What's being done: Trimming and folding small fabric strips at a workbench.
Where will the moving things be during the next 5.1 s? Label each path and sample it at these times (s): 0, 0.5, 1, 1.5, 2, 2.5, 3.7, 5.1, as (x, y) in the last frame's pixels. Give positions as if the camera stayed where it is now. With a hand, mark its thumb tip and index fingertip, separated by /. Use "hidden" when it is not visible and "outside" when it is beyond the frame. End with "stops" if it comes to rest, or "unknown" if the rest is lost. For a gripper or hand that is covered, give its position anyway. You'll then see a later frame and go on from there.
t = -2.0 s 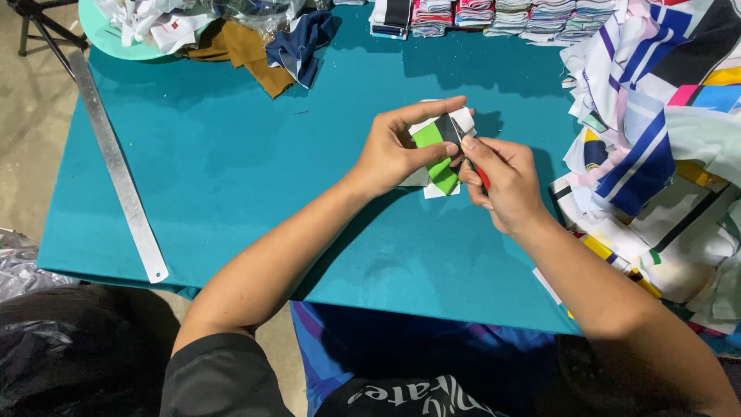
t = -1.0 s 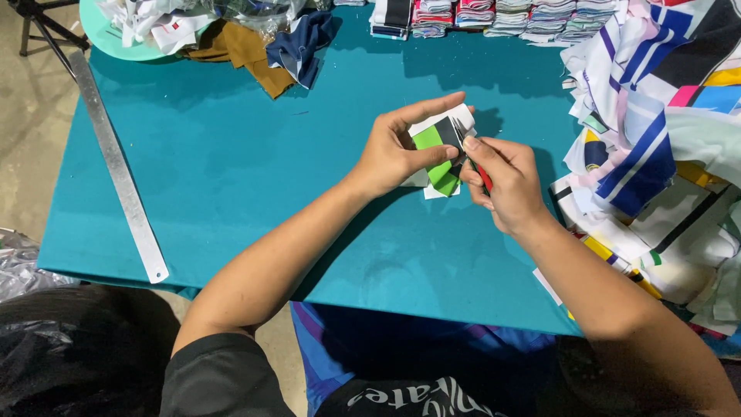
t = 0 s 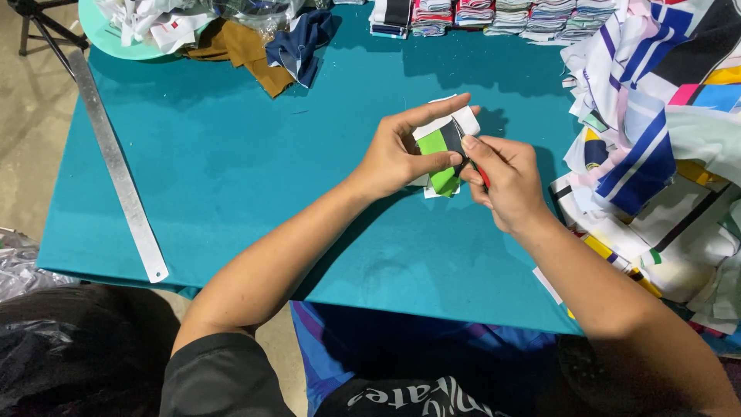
left hand: (463, 157)/(469, 97) (458, 146)/(460, 94) (444, 125)/(442, 119) (449, 109)/(454, 113) (455, 108)/(463, 113) (434, 121)/(435, 134) (461, 125)/(454, 132) (433, 119)/(429, 121)
right hand: (466, 137)/(476, 176) (469, 134)/(466, 168) (467, 138)/(454, 161) (469, 137)/(451, 157) (467, 139)/(449, 159) (465, 142)/(441, 162) (472, 132)/(448, 154) (464, 140)/(447, 162)

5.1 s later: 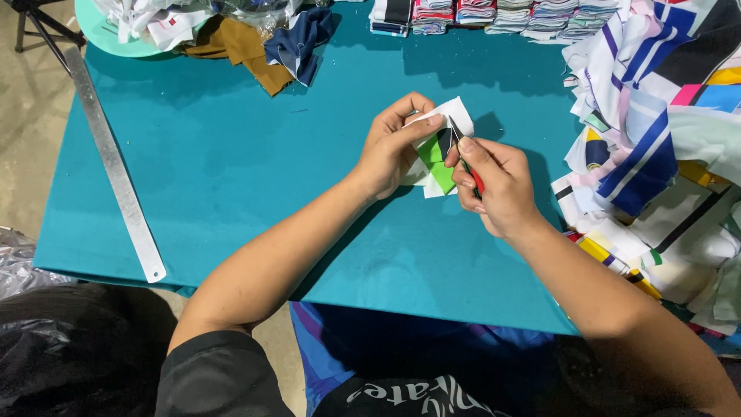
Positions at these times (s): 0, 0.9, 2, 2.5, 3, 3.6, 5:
green, black and white fabric strip: (437, 152) (437, 152) (436, 159) (436, 157) (437, 160) (439, 159) (445, 170)
red and green thread snips: (468, 164) (472, 165) (472, 166) (470, 166) (472, 165) (474, 166) (506, 113)
left hand: (434, 119)/(430, 121) (442, 117)/(444, 117) (456, 132)/(451, 132) (450, 125)/(459, 113) (453, 131)/(463, 119) (450, 130)/(462, 117) (453, 128)/(460, 127)
right hand: (464, 140)/(448, 162) (465, 141)/(449, 163) (467, 140)/(450, 160) (465, 140)/(449, 161) (468, 139)/(448, 158) (471, 138)/(450, 156) (443, 163)/(439, 139)

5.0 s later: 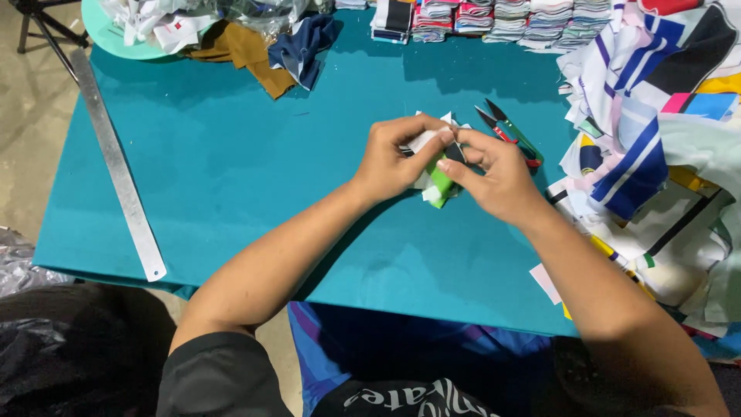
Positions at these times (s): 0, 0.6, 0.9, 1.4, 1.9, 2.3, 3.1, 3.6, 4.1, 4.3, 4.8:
green, black and white fabric strip: (440, 171) (426, 155) (432, 158) (438, 177) (428, 175) stops
white fabric offcut: hidden (446, 137) (467, 135) (457, 133) (459, 128) (460, 138) (441, 139) (440, 143) (444, 140) (440, 142) (446, 139)
left hand: (448, 132)/(454, 131) (417, 101)/(420, 103) (413, 107)/(418, 108) (445, 147)/(443, 151) (434, 119)/(427, 127) (447, 148)/(461, 125) (436, 143)/(442, 134) (441, 141)/(451, 125) (438, 140)/(453, 123) (446, 146)/(452, 131) (444, 146)/(449, 131)
right hand: (439, 167)/(435, 144) (455, 160)/(442, 138) (476, 137)/(472, 130) (485, 122)/(489, 117) (487, 120)/(489, 107) (483, 124)/(488, 116) (451, 142)/(447, 130) (452, 146)/(444, 150) (448, 143)/(458, 131) (453, 143)/(454, 129) (459, 141)/(465, 129)

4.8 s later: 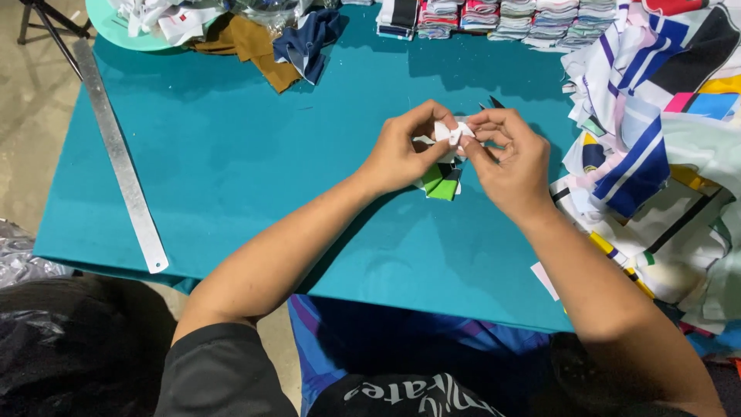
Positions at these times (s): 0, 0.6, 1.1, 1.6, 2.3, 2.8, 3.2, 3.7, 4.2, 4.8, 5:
white fabric offcut: (453, 134) (455, 139) (253, 133) hidden hidden hidden hidden hidden hidden hidden hidden
left hand: (451, 141)/(456, 126) (445, 137)/(448, 130) (215, 111)/(219, 109) (349, 150)/(356, 131) (495, 211)/(489, 187) (500, 247)/(491, 194) (535, 265)/(559, 174) outside outside (101, 27)/(113, 15) (102, 16)/outside
right hand: (465, 136)/(472, 125) (478, 126)/(479, 92) (397, 157)/(384, 165) (436, 147)/(433, 119) (468, 145)/(514, 89) (429, 180)/(456, 111) (439, 177)/(439, 126) (475, 231)/(462, 193) (588, 230)/(633, 238) (537, 175)/(529, 149) (546, 173)/(550, 155)

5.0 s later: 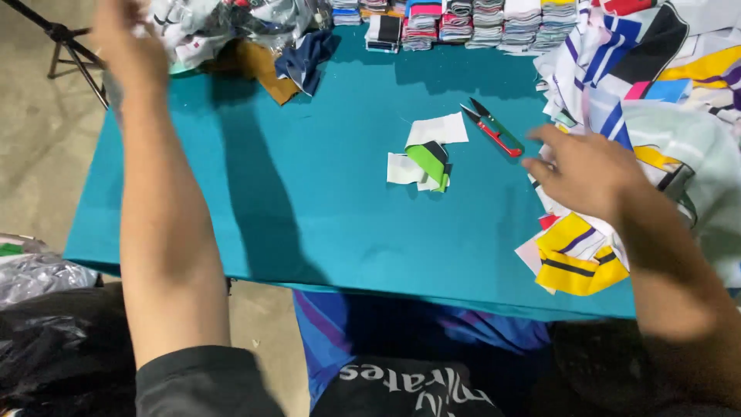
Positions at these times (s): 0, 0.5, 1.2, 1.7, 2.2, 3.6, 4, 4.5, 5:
green, black and white fabric strip: (428, 160) (429, 158) (411, 142) (405, 135) (433, 175) (400, 184) (433, 114) (476, 85) (420, 136)
left hand: (125, 37)/(131, 20) (413, 136)/(412, 121) (408, 115)/(404, 110) (387, 93)/(385, 90) (397, 130)/(416, 108) (388, 93)/(378, 124) (405, 109)/(396, 138) (431, 151)/(434, 151) (402, 119)/(413, 96)
right hand: (530, 155)/(535, 139) (499, 129)/(481, 113) (461, 150)/(460, 150) (413, 140)/(407, 126) (464, 130)/(473, 135) (417, 197)/(415, 210) (441, 94)/(417, 98) (461, 65)/(457, 12) (408, 132)/(398, 130)

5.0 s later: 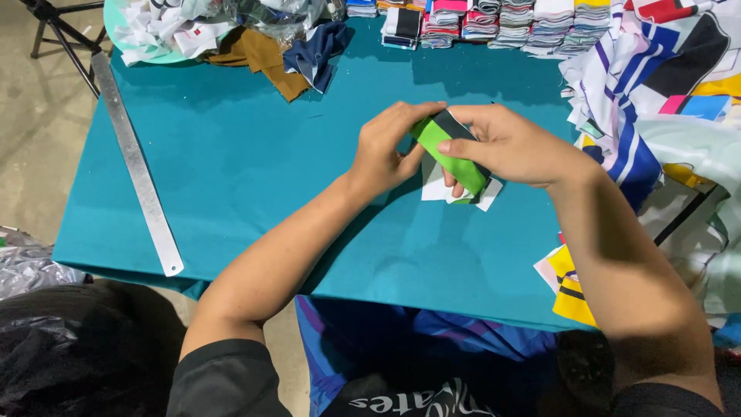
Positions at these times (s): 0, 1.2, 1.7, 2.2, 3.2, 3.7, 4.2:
green, black and white fabric strip: (449, 148) (423, 122) (429, 135) (405, 144) (433, 113) (459, 158) (460, 162)
left hand: (427, 128)/(442, 105) (380, 90)/(393, 92) (385, 85)/(397, 83) (392, 103)/(406, 110) (358, 92)/(383, 76) (447, 155)/(454, 149) (439, 148)/(418, 154)
right hand: (438, 144)/(424, 140) (437, 151)/(437, 165) (448, 170)/(439, 178) (415, 186)/(421, 194) (461, 140)/(464, 121) (457, 148)/(452, 143) (498, 131)/(511, 106)

